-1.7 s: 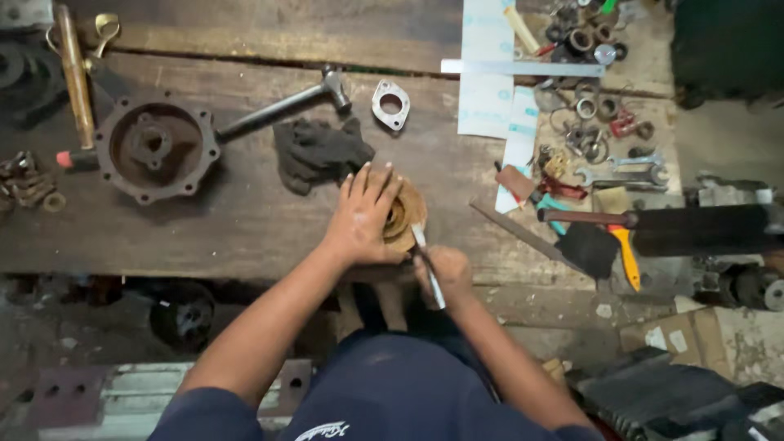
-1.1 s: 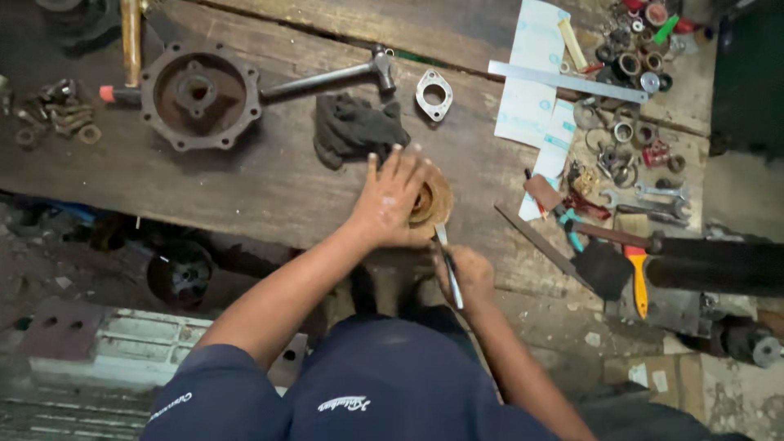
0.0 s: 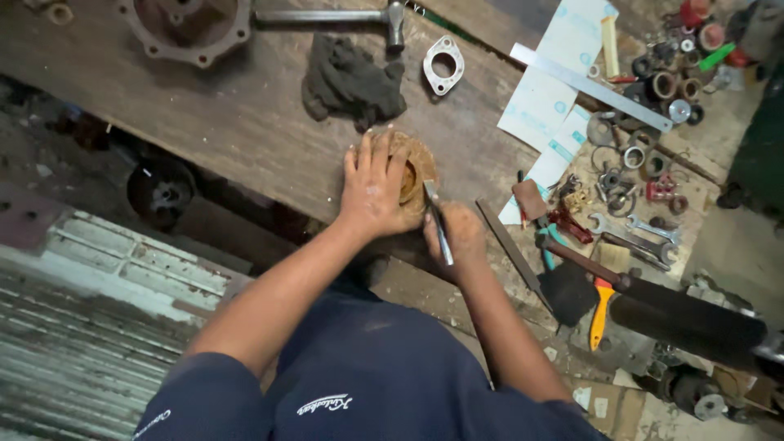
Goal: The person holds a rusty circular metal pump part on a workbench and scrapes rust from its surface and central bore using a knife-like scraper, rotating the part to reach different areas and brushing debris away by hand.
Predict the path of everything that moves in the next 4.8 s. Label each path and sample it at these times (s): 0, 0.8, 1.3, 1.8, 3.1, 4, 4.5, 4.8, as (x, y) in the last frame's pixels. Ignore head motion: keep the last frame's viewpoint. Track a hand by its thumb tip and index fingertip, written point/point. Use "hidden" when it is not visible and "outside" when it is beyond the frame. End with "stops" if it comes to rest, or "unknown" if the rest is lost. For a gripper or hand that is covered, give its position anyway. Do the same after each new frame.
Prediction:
rusty round pump impeller: (401, 175) (406, 178) (413, 185) stops
knife-like metal scraper: (437, 224) (443, 225) (445, 242) (444, 239) (442, 232) (438, 236) (441, 254) (445, 243)
left hand: (418, 206)/(400, 142) (427, 208)/(412, 148) (422, 221)/(426, 159) (425, 220)/(426, 158) (426, 223)/(429, 158) (426, 221)/(429, 156) (420, 227)/(429, 159) (427, 217)/(425, 160)
right hand: (425, 221)/(432, 209) (433, 218)/(439, 206) (435, 231)/(440, 229) (433, 232)/(436, 225) (429, 231)/(434, 226) (427, 226)/(433, 218) (433, 248)/(436, 237) (436, 234)/(439, 218)

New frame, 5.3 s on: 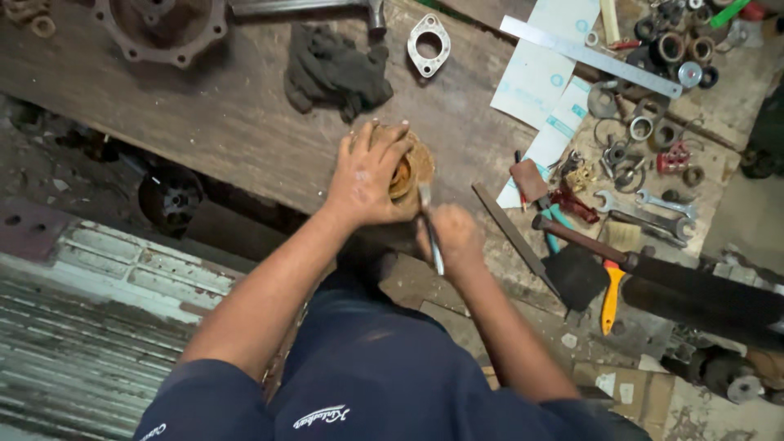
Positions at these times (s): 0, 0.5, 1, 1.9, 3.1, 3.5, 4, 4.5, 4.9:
knife-like metal scraper: (431, 230) (434, 222) (424, 221) (423, 230) (431, 215) (419, 239) (422, 230) (430, 201) (421, 230)
left hand: (412, 203)/(406, 141) (415, 207)/(410, 144) (400, 212)/(415, 147) (400, 208)/(420, 146) (404, 204)/(399, 123) (400, 210)/(399, 127) (402, 206)/(401, 122) (405, 202)/(401, 121) (379, 207)/(413, 133)
right hand: (423, 219)/(426, 205) (424, 214)/(426, 200) (416, 212)/(421, 201) (413, 210)/(419, 204) (415, 213)/(424, 211) (413, 214)/(421, 207) (413, 210)/(421, 204) (410, 203)/(420, 203) (409, 213)/(419, 201)

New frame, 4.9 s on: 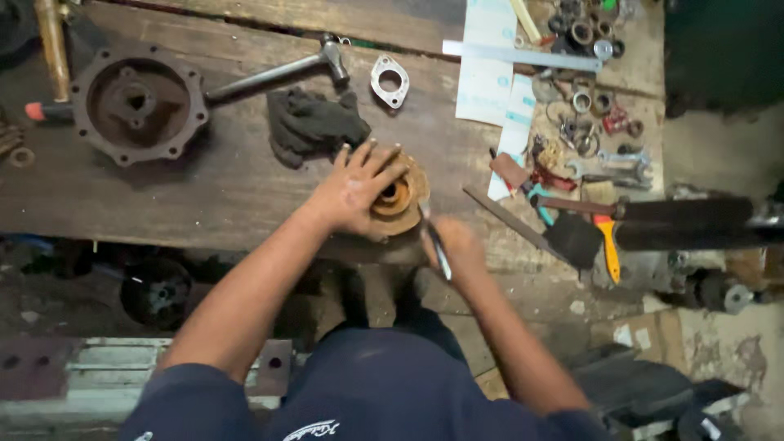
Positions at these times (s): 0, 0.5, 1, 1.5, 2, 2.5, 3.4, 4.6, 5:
knife-like metal scraper: (435, 241) (431, 240) (434, 238) (433, 240) (427, 234) (427, 243) (435, 243) (437, 239) (436, 219)
left hand: (393, 232)/(404, 159) (409, 225)/(379, 156) (412, 221)/(383, 154) (396, 237)/(394, 158) (413, 217)/(378, 155) (408, 228)/(378, 157) (404, 233)/(384, 161) (406, 231)/(384, 159) (404, 239)/(385, 163)

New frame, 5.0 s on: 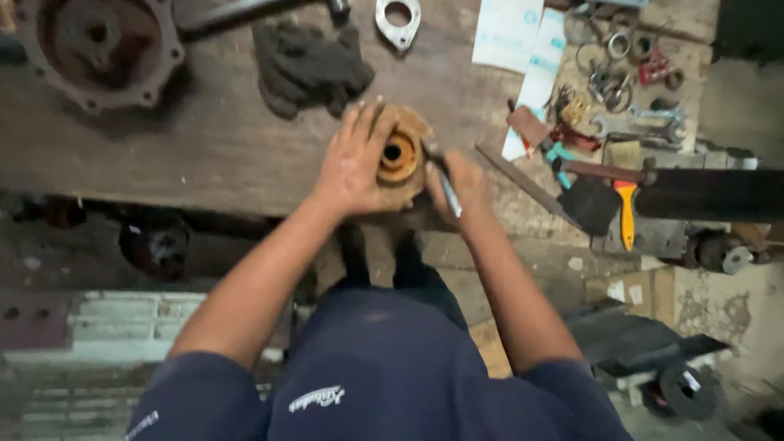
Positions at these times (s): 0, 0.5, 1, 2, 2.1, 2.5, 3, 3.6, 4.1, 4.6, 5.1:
knife-like metal scraper: (443, 179) (445, 192) (441, 214) (438, 186) (445, 214) (444, 205) (445, 215) (434, 228) (434, 199) (514, 228) (485, 220)
left hand: (409, 200)/(390, 114) (396, 205)/(406, 115) (406, 205)/(386, 106) (401, 207)/(386, 122) (397, 212)/(389, 124) (401, 206)/(390, 122) (391, 216)/(390, 124) (387, 214)/(398, 122) (389, 216)/(400, 120) (399, 213)/(348, 130) (416, 200)/(353, 124)
right hand: (429, 180)/(436, 174) (427, 187)/(432, 179) (424, 198)/(429, 188) (425, 190)/(435, 185) (429, 194)/(434, 184) (427, 191)/(435, 185) (427, 193)/(433, 184) (418, 204)/(420, 190) (417, 193)/(421, 179) (484, 206)/(482, 194) (471, 220)/(471, 204)

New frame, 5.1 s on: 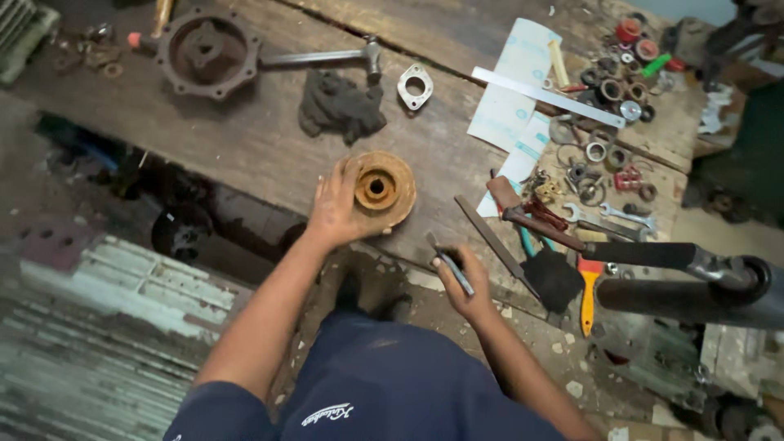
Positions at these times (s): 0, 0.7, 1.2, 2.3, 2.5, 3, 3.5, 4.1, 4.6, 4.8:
knife-like metal scraper: (451, 266) (412, 241) (429, 219) (398, 248) (401, 258) (398, 247) (399, 255) (407, 234) (409, 236) (404, 241)
left hand: (392, 229)/(356, 152) (392, 231)/(355, 148) (389, 232)/(351, 155) (368, 243)/(371, 165) (368, 244)/(371, 167) (369, 243)/(372, 166) (369, 244)/(371, 166) (369, 241)/(373, 165) (353, 233)/(384, 163) (355, 231)/(387, 158)
right hand: (437, 262)/(441, 249) (398, 229)/(406, 220) (413, 209)/(420, 201) (393, 238)/(399, 226) (396, 244)/(402, 231) (393, 234)/(400, 221) (396, 239)/(404, 230) (399, 232)/(406, 221) (399, 236)/(405, 227) (396, 234)/(402, 227)

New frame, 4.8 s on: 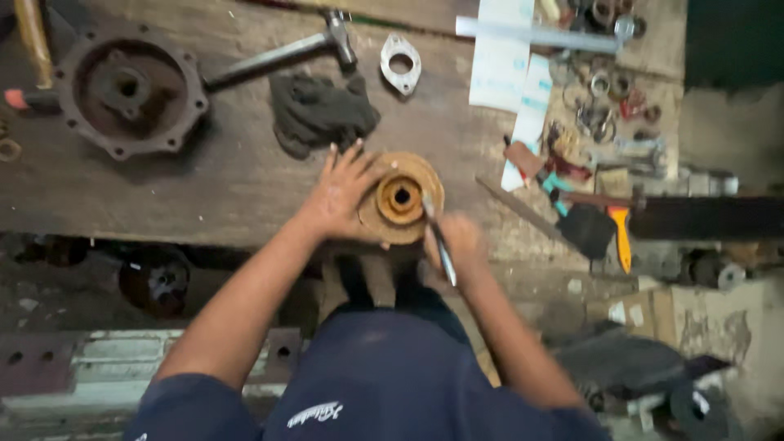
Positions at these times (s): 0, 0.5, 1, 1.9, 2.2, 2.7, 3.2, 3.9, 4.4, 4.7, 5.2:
knife-like metal scraper: (439, 239) (439, 238) (436, 237) (439, 243) (439, 246) (436, 245) (437, 238) (521, 255) (492, 240) (471, 219) (455, 218)
left hand: (388, 247)/(399, 159) (383, 247)/(400, 157) (380, 244)/(396, 159) (408, 245)/(385, 163) (410, 243)/(388, 158) (408, 245)/(387, 158) (411, 244)/(391, 156) (405, 243)/(388, 156) (370, 252)/(341, 193) (386, 241)/(357, 181) (419, 228)/(389, 161)
right hand: (427, 234)/(432, 225) (428, 231)/(433, 223) (424, 232)/(426, 217) (427, 229)/(433, 223) (427, 235)/(430, 222) (425, 235)/(426, 216) (423, 229)/(430, 221) (517, 275)/(513, 237) (494, 235)/(484, 226) (480, 220)/(468, 221) (460, 238)/(452, 199)

